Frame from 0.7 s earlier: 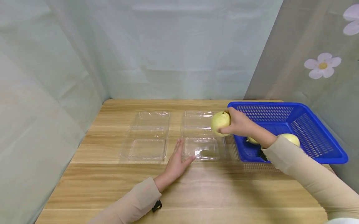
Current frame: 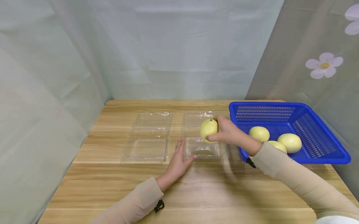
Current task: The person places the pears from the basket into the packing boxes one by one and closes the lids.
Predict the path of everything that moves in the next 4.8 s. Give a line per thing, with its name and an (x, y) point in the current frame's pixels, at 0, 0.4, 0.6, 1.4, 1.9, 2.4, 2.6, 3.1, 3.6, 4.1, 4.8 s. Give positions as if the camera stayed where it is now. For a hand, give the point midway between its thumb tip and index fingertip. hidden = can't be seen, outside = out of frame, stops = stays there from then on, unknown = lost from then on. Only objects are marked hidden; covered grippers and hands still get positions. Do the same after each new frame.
yellow-green pear: (210, 131) (205, 133) (204, 134) (198, 140) (195, 144) (194, 145) (194, 145) (194, 145) (194, 143) stops
right hand: (204, 129) (199, 131) (198, 132) (192, 139) (188, 143) (187, 145) (186, 146) (186, 144) (187, 141) stops

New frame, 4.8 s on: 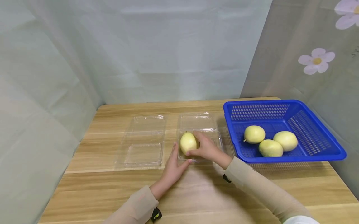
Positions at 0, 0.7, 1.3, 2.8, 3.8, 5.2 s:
right hand: (183, 143) (192, 137) (210, 129) (262, 133) (264, 145) (262, 151)

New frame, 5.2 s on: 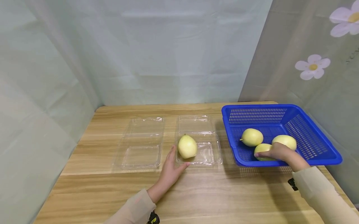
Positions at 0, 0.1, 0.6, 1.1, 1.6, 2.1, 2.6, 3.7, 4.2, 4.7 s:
yellow-green pear: (265, 152) (265, 152) (265, 152) (264, 152) (264, 152) (264, 152) (263, 151) (264, 148) (265, 146) (266, 140)
right hand: (259, 154) (259, 154) (258, 154) (258, 154) (257, 154) (256, 155) (255, 155) (257, 151) (258, 147) (259, 140)

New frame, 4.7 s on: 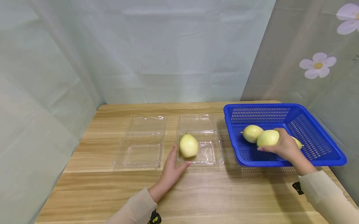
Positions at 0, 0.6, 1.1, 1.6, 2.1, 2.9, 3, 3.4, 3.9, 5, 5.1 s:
yellow-green pear: (269, 140) (269, 137) (269, 135) (263, 132) (251, 132) (231, 140) (228, 140) (218, 143) (210, 145) (207, 147) (207, 147)
right hand: (261, 140) (263, 137) (263, 134) (257, 132) (245, 133) (225, 141) (222, 141) (211, 143) (203, 147) (200, 148) (200, 148)

